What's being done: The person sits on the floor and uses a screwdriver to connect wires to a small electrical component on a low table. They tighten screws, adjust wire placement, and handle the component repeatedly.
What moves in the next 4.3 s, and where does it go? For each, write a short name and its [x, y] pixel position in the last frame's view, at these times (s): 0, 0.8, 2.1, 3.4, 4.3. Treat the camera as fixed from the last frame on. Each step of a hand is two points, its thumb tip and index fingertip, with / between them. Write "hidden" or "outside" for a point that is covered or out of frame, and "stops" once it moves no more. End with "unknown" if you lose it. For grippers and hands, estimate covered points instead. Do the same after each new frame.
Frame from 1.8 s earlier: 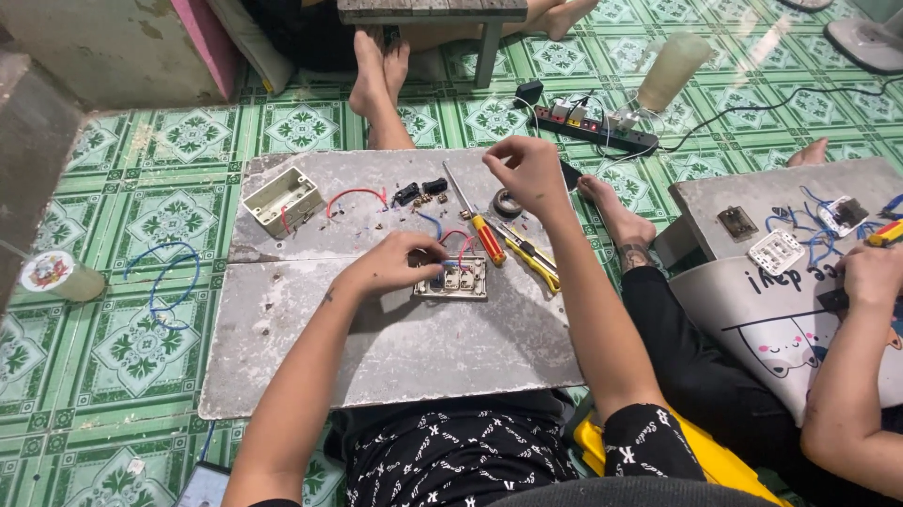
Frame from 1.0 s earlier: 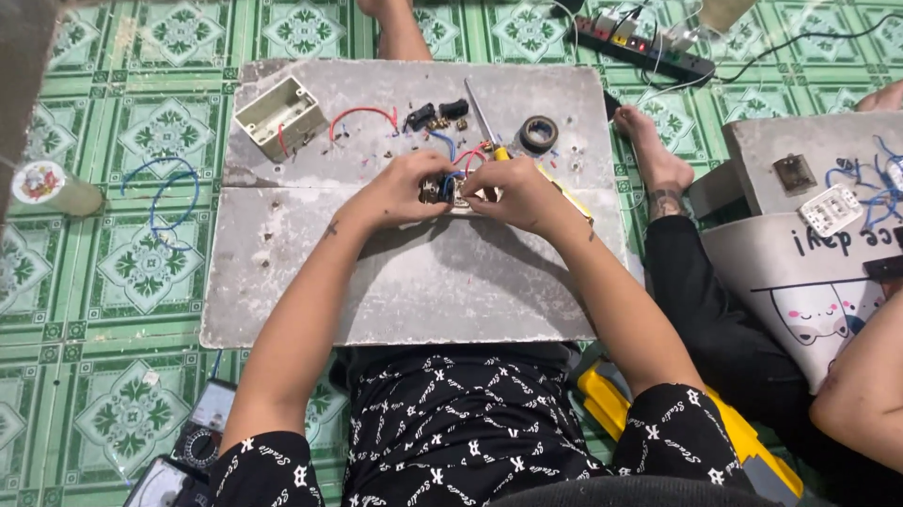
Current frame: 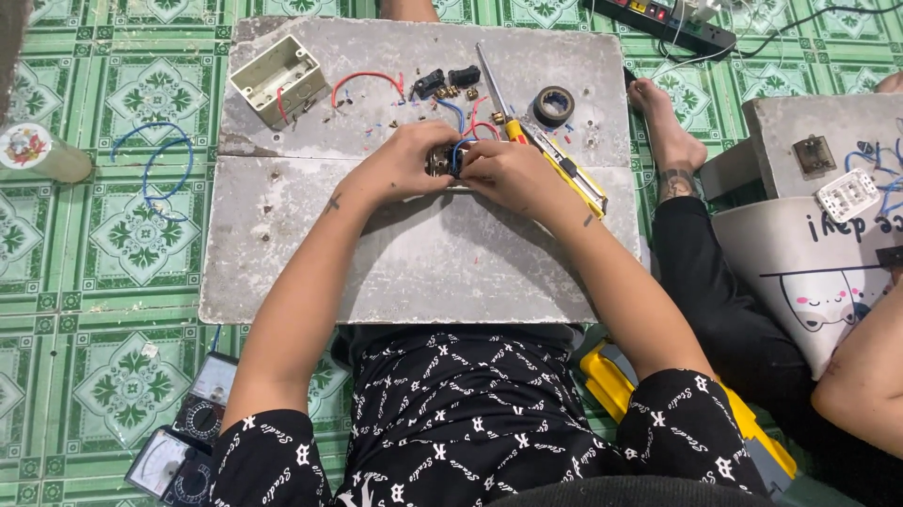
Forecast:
red and yellow screwdriver: [512, 128] [514, 134] [518, 102] [471, 91] [489, 108]
white socket panel with wires: [454, 163] [472, 166] stops
left hand: [451, 180]/[468, 141] [461, 177]/[467, 148] [454, 182]/[463, 157] [468, 170]/[461, 168] [464, 172]/[467, 170]
right hand: [470, 184]/[461, 176] [517, 170]/[512, 117] [529, 78]/[521, 54] [476, 91]/[461, 71] [502, 83]/[453, 46]

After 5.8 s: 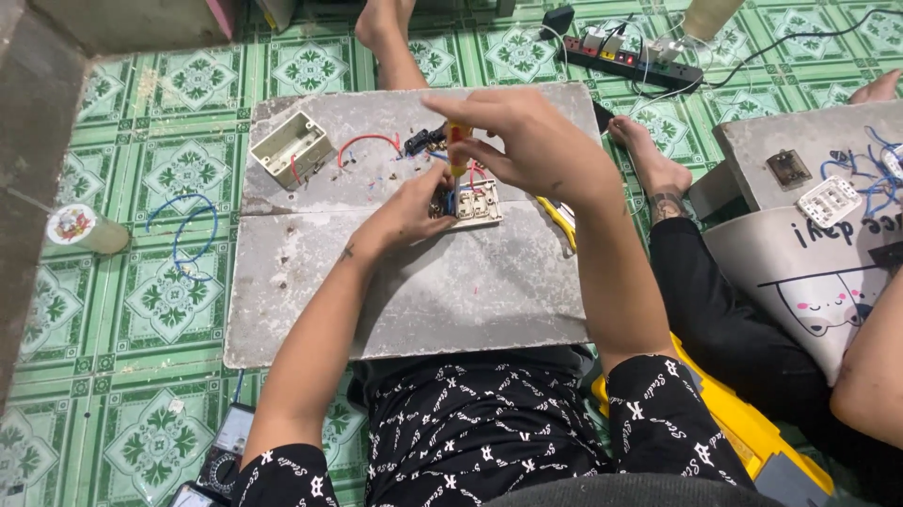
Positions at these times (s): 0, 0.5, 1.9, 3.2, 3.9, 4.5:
right hand: [451, 147]/[419, 102] [450, 149]/[415, 109] [457, 150]/[421, 94] [455, 166]/[416, 113] stops

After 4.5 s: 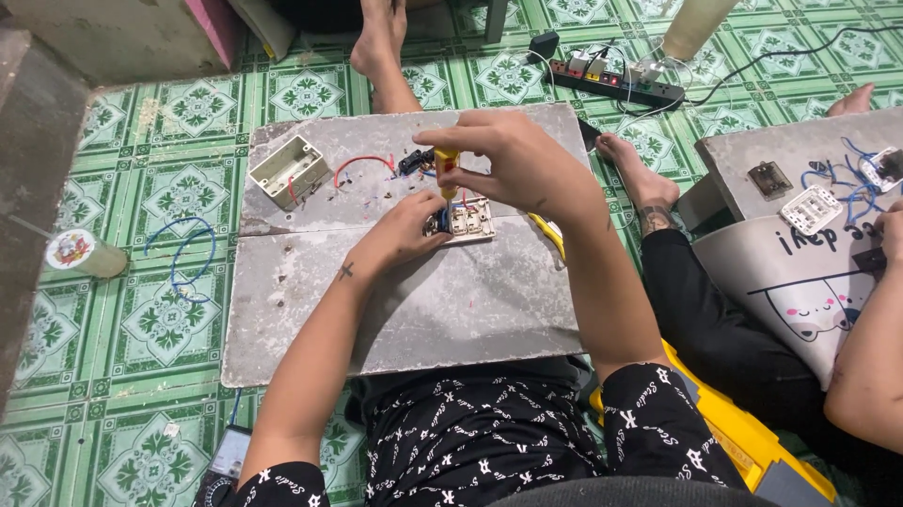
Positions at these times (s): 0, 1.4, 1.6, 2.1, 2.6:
red and yellow screwdriver: [447, 173] [509, 109] [512, 142] [529, 232] [530, 238]
left hand: [449, 242]/[448, 213] [448, 240]/[450, 206] [452, 239]/[457, 207] [430, 297]/[436, 251] [290, 328]/[278, 315]
right hand: [443, 180]/[416, 139] [504, 112]/[523, 84] [508, 147]/[519, 134] [544, 264]/[548, 254] [586, 299]/[590, 262]

